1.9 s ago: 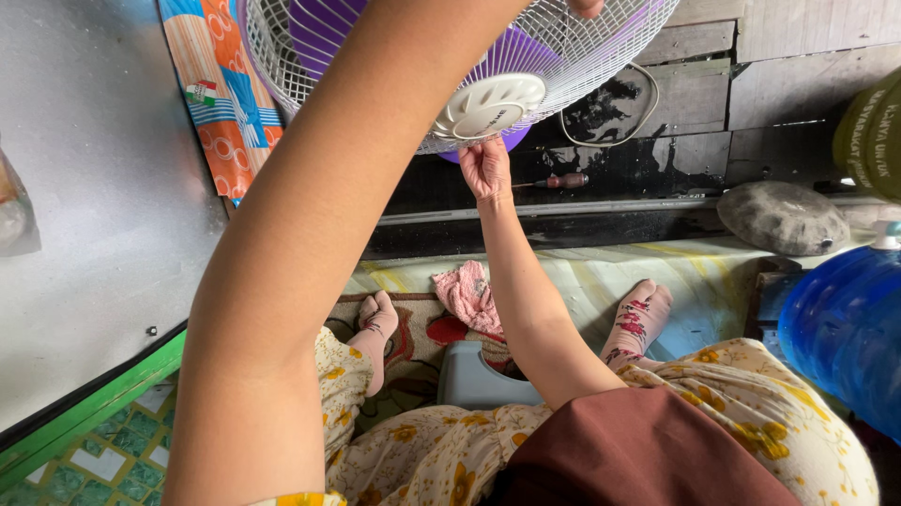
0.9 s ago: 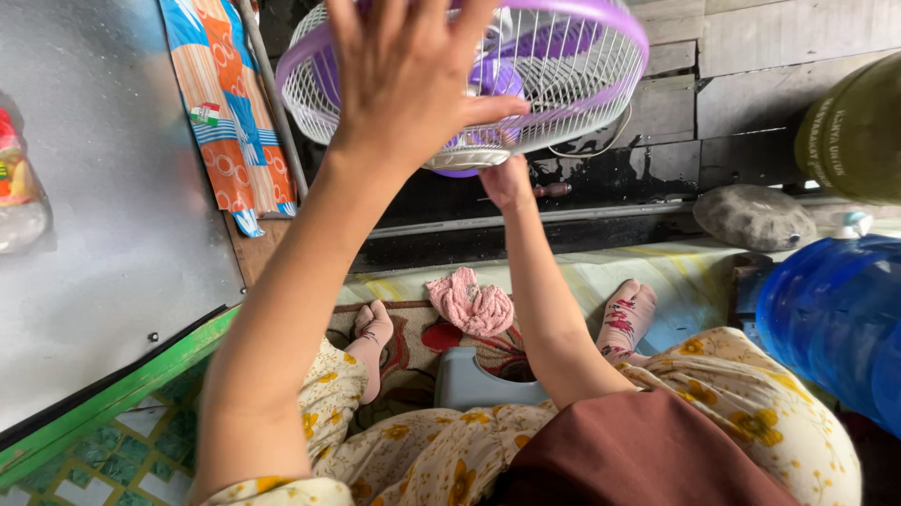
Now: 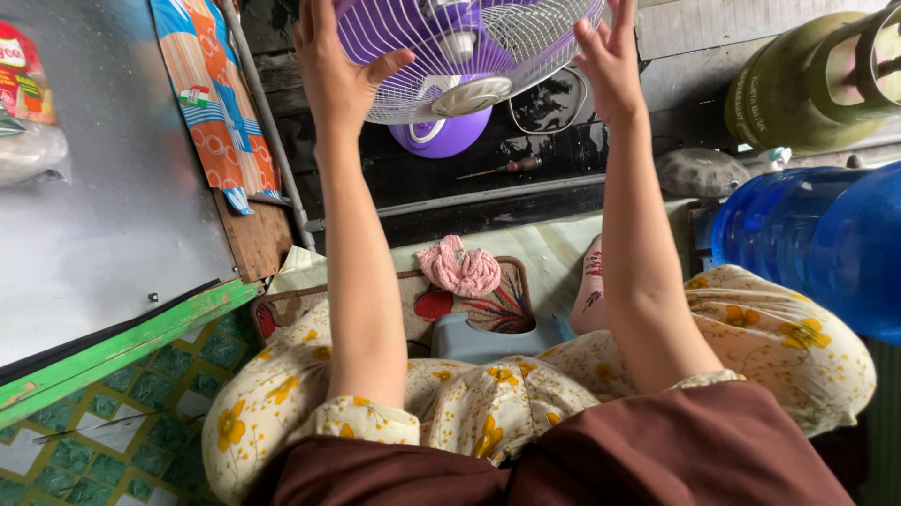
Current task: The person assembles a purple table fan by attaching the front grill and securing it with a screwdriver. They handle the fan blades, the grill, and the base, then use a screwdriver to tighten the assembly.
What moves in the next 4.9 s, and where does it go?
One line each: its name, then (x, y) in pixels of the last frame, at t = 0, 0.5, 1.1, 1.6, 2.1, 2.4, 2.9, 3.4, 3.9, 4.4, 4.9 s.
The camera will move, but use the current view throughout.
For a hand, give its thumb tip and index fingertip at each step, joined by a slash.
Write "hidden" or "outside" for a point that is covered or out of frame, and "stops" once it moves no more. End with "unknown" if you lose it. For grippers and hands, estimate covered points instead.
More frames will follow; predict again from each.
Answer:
purple table fan: (456, 42) (472, 51) (459, 34) stops
dark-handled screwdriver: (508, 167) (508, 167) (508, 167) (508, 167) (508, 167) (508, 167) (525, 172) outside outside outside outside
left hand: (416, 67)/outside (435, 70)/(367, 2) (407, 15)/outside (460, 208)/(461, 189) (451, 229)/(449, 215) (445, 233)/(444, 220) (484, 194)/(478, 165) (489, 40)/(498, 37) outside outside outside
right hand: (581, 30)/outside (611, 37)/(642, 1) (521, 195)/(517, 189) (526, 199)/(522, 183) (520, 212)/(519, 198) (524, 214)/(518, 201) (550, 166)/(540, 160) outside outside outside outside

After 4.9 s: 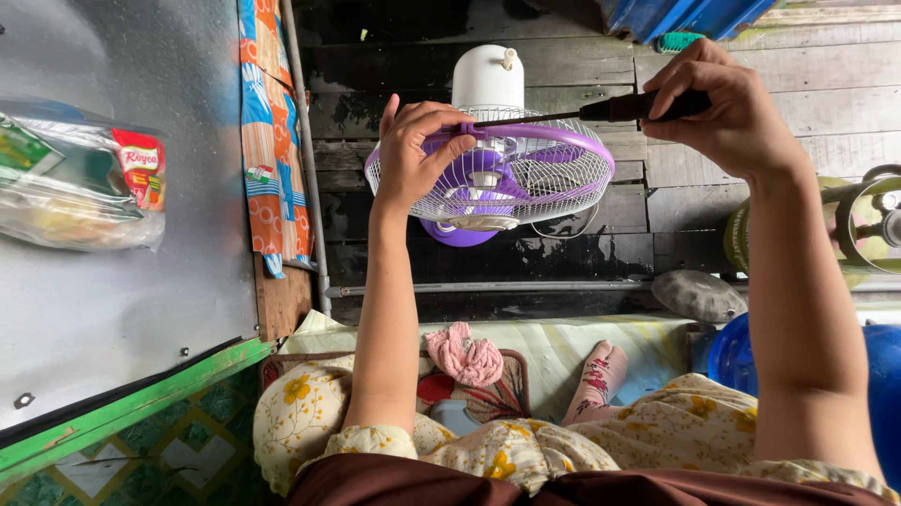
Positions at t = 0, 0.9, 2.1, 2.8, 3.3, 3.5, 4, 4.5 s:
dark-handled screwdriver: (594, 111) (587, 126) (574, 136) (585, 126) (580, 132) (584, 135) (577, 136) (574, 134)
right hand: (641, 131)/(663, 122) (632, 149)/(653, 144) (619, 170)/(626, 127) (627, 146)/(639, 111) (631, 151)/(641, 122) (633, 132)/(625, 130) (631, 134)/(625, 133) (634, 140)/(631, 132)

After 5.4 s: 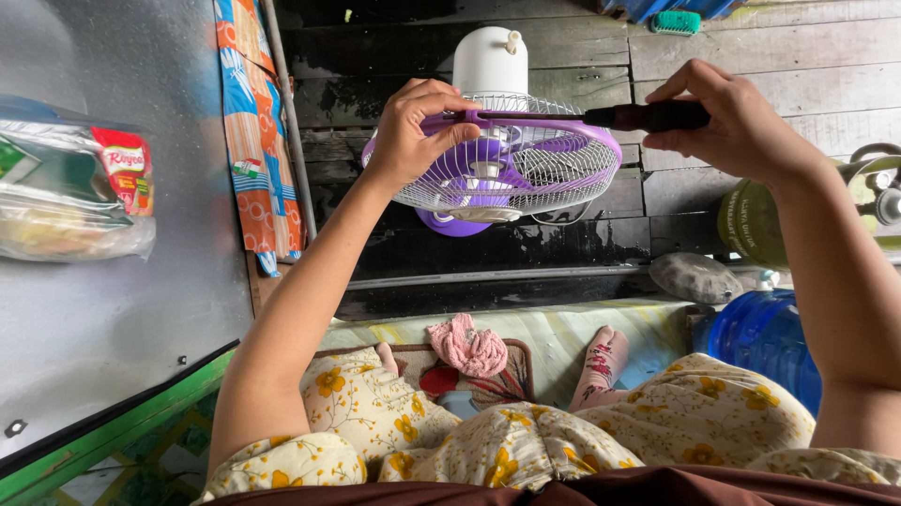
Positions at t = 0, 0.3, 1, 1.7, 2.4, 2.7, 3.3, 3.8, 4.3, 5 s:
right hand: (650, 143)/(657, 102) (650, 124)/(639, 122) (643, 157)/(663, 103) (659, 139)/(676, 97) (637, 142)/(639, 108) (635, 141)/(646, 111) (622, 130)/(618, 112) (621, 149)/(610, 116) (609, 136)/(624, 108) (626, 154)/(628, 137)

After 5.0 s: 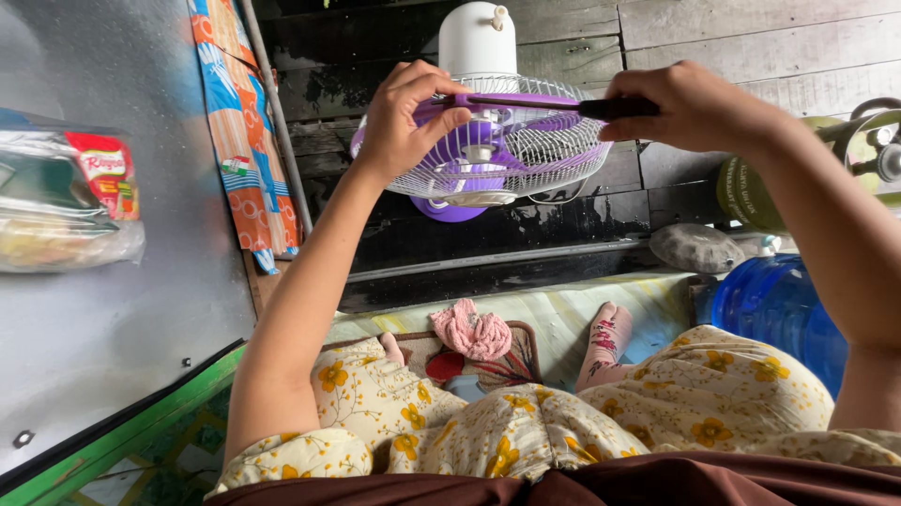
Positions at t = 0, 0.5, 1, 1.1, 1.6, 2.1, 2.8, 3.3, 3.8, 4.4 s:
purple table fan: (477, 138) (493, 144) (489, 146) (489, 143) (491, 124) (492, 116) (498, 126) (499, 127) (501, 131) (507, 135)
dark-handled screwdriver: (584, 108) (638, 137) (618, 125) (622, 124) (636, 103) (632, 114) (629, 90) hidden hidden hidden
left hand: (470, 119)/(466, 98) (394, 134)/(390, 101) (371, 127)/(370, 141) (366, 113)/(361, 139) (369, 42)/(343, 88) (390, 41)/(390, 32) (482, 80)/(440, 15) (449, 82)/(422, 31) (429, 46)/(424, 56) (418, 62)/(415, 59)
right hand: (610, 129)/(613, 112) (600, 160)/(614, 126) (599, 128)/(596, 115) (596, 129)/(592, 123) (612, 99)/(611, 117) (611, 118)/(606, 133) (583, 93)/(628, 85) (599, 34)/(605, 64) (610, 30)/(611, 66) unknown

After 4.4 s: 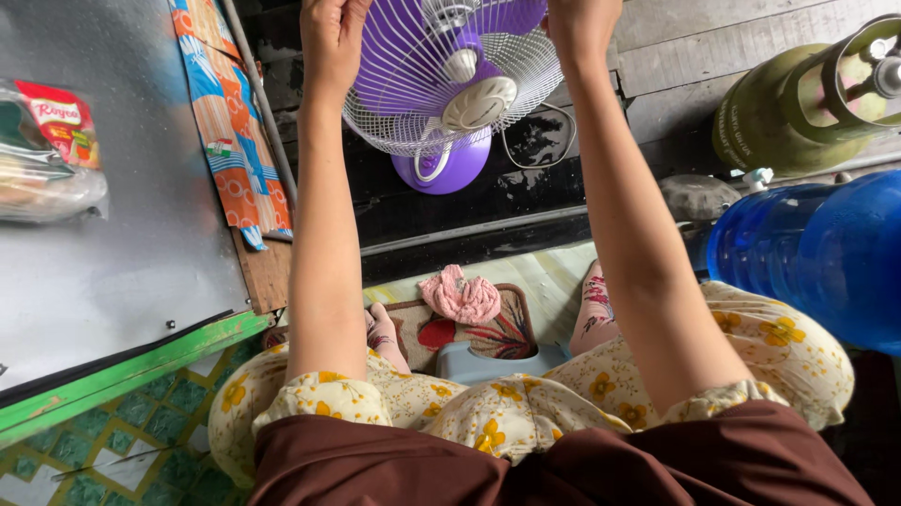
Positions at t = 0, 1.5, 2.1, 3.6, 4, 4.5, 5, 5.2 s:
purple table fan: (458, 62) (456, 65) (443, 46) (448, 46) (448, 47) (445, 51) stops
left hand: outside (377, 1)/outside outside outside outside stops

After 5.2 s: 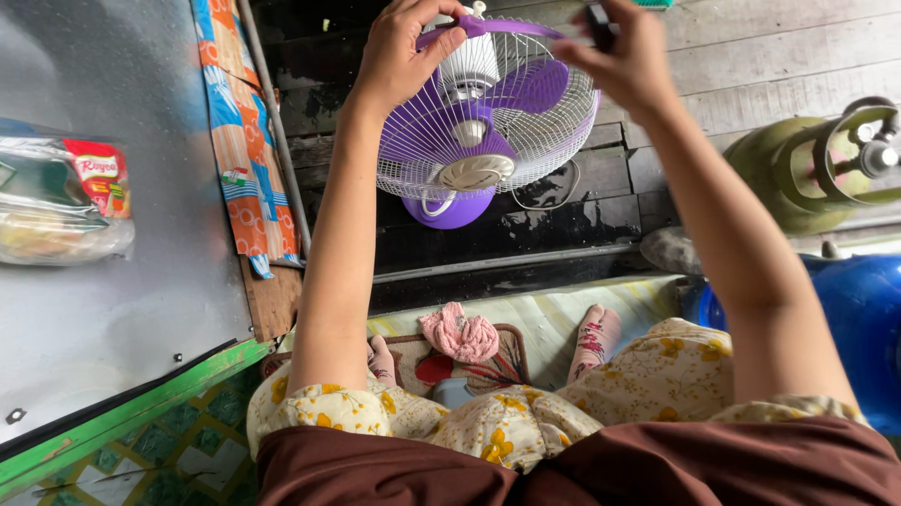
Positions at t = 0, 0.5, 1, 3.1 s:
dark-handled screwdriver: (597, 20) (550, 23) (540, 26) (568, 20)
right hand: (558, 49)/(578, 27) (537, 41)/(559, 33) (539, 39)/(548, 22) (593, 28)/(598, 15)

